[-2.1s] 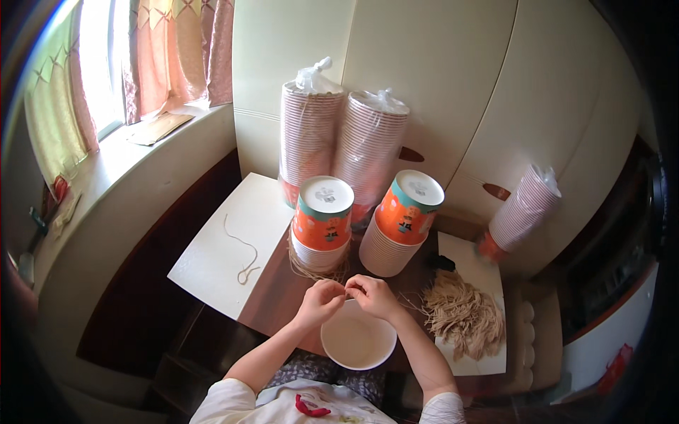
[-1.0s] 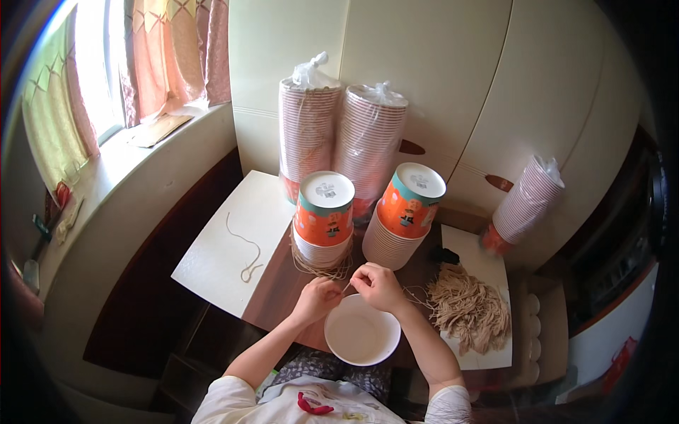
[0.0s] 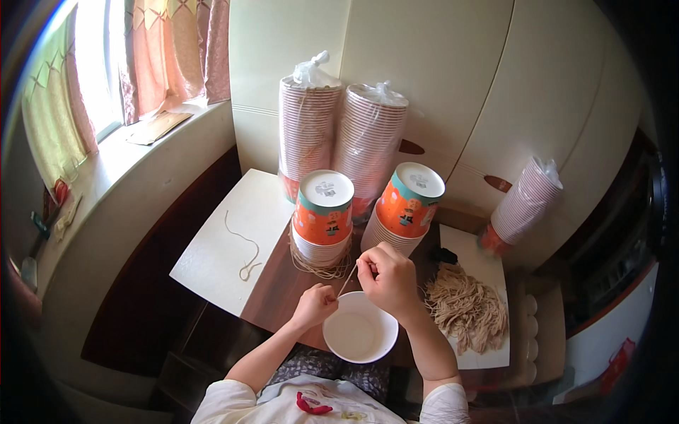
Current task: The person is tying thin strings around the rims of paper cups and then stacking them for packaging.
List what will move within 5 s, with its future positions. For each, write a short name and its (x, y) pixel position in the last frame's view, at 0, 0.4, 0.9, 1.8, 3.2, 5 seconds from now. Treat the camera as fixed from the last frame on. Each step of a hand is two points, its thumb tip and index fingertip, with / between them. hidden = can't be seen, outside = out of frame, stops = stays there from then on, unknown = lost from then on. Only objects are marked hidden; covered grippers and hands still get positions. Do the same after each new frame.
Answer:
orange printed paper cup: (360, 329) (363, 328) (363, 328) (382, 328) (388, 321) (389, 334)
thin tan string: (349, 278) (353, 276) (354, 277) (431, 327) (371, 338) (390, 342)
left hand: (336, 303)/(332, 301) (341, 305)/(336, 298) (343, 298)/(341, 296) (394, 292)/(395, 283) (362, 346)/(365, 342) (349, 345)/(339, 350)
right hand: (362, 260)/(367, 264) (367, 257)/(370, 260) (366, 261)/(370, 263) (480, 335)/(482, 312) (372, 350)/(371, 332) (364, 364)/(367, 364)

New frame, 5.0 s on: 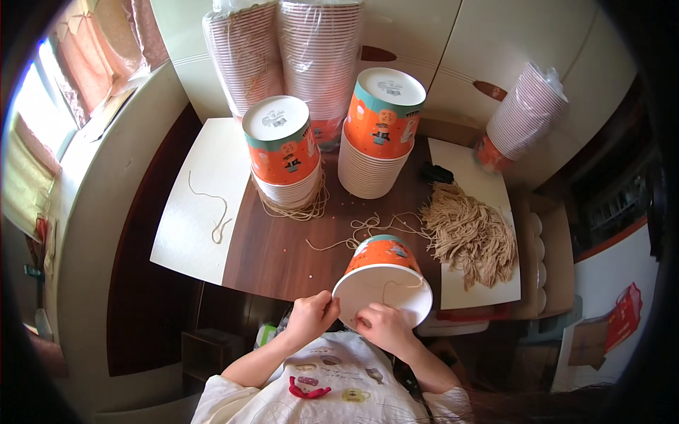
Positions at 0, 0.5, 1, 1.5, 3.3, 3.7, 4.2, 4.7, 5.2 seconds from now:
orange printed paper cup: (382, 282) (382, 284) (381, 283) (388, 271) (387, 265) stops
thin tan string: (384, 290) (384, 290) (385, 290) (404, 274) (383, 270) (365, 271) (364, 278) (363, 281) (360, 283)
left hand: (338, 300)/(327, 308) (338, 299)/(329, 307) (339, 292)/(334, 300) (355, 303)/(356, 293) (360, 277)/(365, 280) (350, 276)/(352, 277) (353, 284)/(351, 276) (340, 282)/(337, 276) (342, 289)/(341, 283)
right hand: (359, 319)/(362, 319) (357, 322)/(360, 321) (355, 325)/(357, 323) (367, 303)/(371, 300) (372, 282)/(374, 278) (362, 315)/(363, 314) (355, 291)/(359, 283) stops

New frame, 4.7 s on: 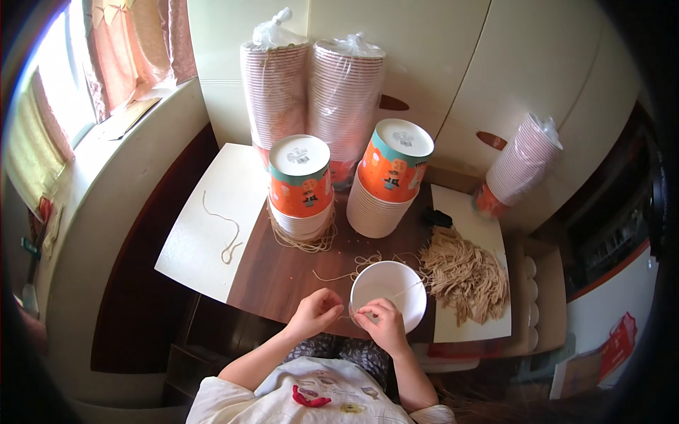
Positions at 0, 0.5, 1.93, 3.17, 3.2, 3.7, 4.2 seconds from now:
left hand: (343, 310)/(340, 304) (343, 316)/(343, 311) (348, 313)/(339, 310) (357, 313)/(358, 312) (358, 314)/(359, 312) (362, 310)/(366, 306) (360, 310)/(358, 308)
right hand: (357, 315)/(361, 312) (358, 315)/(361, 312) (360, 316)/(362, 311) (365, 312)/(368, 309) (365, 313)/(368, 309) (372, 312)/(374, 309) (373, 310)/(375, 307)

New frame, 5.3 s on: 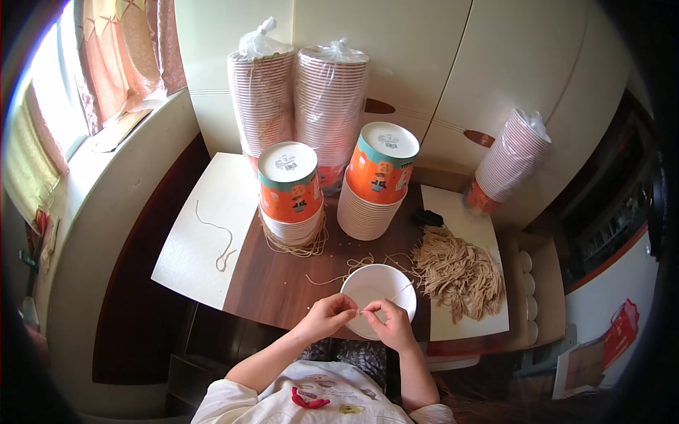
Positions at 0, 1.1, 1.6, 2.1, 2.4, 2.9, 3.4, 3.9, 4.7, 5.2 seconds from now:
left hand: (354, 310)/(355, 310) (354, 311)/(355, 308) (348, 307)/(349, 304) (345, 309)/(344, 301) (357, 320)/(357, 316) (356, 315)/(357, 317) (356, 315)/(357, 317) (356, 315)/(356, 318) (362, 317)/(360, 313) (367, 316)/(365, 310)

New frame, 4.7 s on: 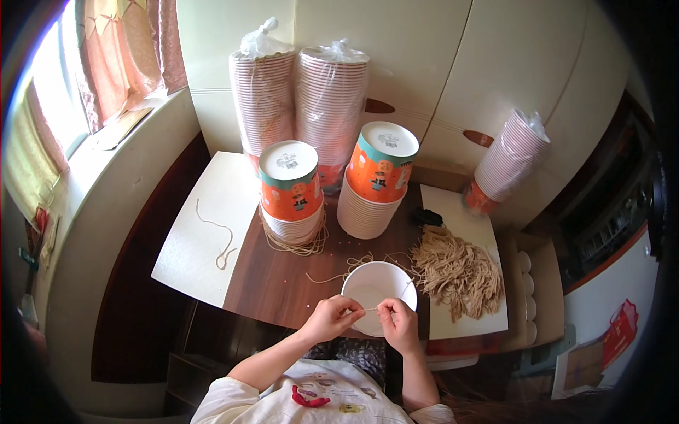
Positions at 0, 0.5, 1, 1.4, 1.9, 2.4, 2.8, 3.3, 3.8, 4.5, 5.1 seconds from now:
orange printed paper cup: (379, 297) (379, 297) (379, 297) (379, 297) (379, 297) (377, 302) (381, 302) (380, 301) (383, 301) (386, 313) (309, 158)
thin tan string: (371, 308) (371, 310) (373, 309) (375, 310) (376, 304) (379, 298) (382, 298) (383, 297) (385, 300) (390, 357) (370, 273)
left hand: (363, 314)/(360, 310) (367, 314)/(366, 308) (366, 313)/(365, 310) (367, 313)/(367, 311) (369, 311)/(368, 303) (354, 314)/(352, 310) (346, 316)/(348, 310) (351, 317)/(352, 311) (348, 318)/(351, 314) (356, 303)/(350, 308) (274, 219)/(264, 222)
right hand: (380, 307)/(382, 306) (374, 309)/(376, 308) (380, 307)/(381, 306) (381, 304)/(383, 305) (378, 302)/(382, 292) (401, 282)/(411, 278) (419, 273)/(426, 272) (419, 273)/(423, 270) (425, 274)/(431, 271) (390, 363)/(398, 355) (369, 278)/(368, 272)

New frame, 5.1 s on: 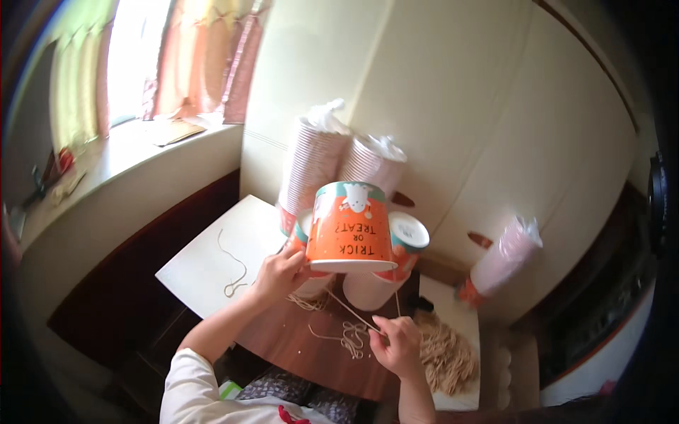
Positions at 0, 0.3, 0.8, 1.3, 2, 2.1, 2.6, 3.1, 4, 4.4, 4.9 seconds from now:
orange printed paper cup: (351, 228) (324, 188) (310, 202) (322, 228) (324, 239) stops
thin tan string: (373, 328) (330, 275) (326, 264) (329, 276) (299, 298) stops
orange printed paper cup: (405, 245) (405, 245) (405, 245) (405, 245) (405, 245) (405, 245) (405, 245) (405, 246) (424, 198) (319, 345) (312, 388)
left hand: (308, 266)/(300, 266) (291, 221)/(287, 221) (287, 231)/(285, 231) (287, 243)/(288, 238) (309, 245)/(307, 221) (318, 246)/(321, 223) (325, 259)/(328, 238) (412, 256)/(414, 233) (400, 195)/(398, 186) (273, 318)/(287, 321) (276, 372)/(292, 373)
right hand: (374, 330)/(376, 323) (337, 280)/(334, 274) (332, 271)/(330, 270) (335, 279)/(334, 280) (301, 315)/(300, 298) (298, 318)/(298, 302) (309, 357)/(310, 345) (355, 374)/(361, 367) (352, 373)/(357, 368) (355, 372)/(360, 366) (352, 365)/(357, 361)

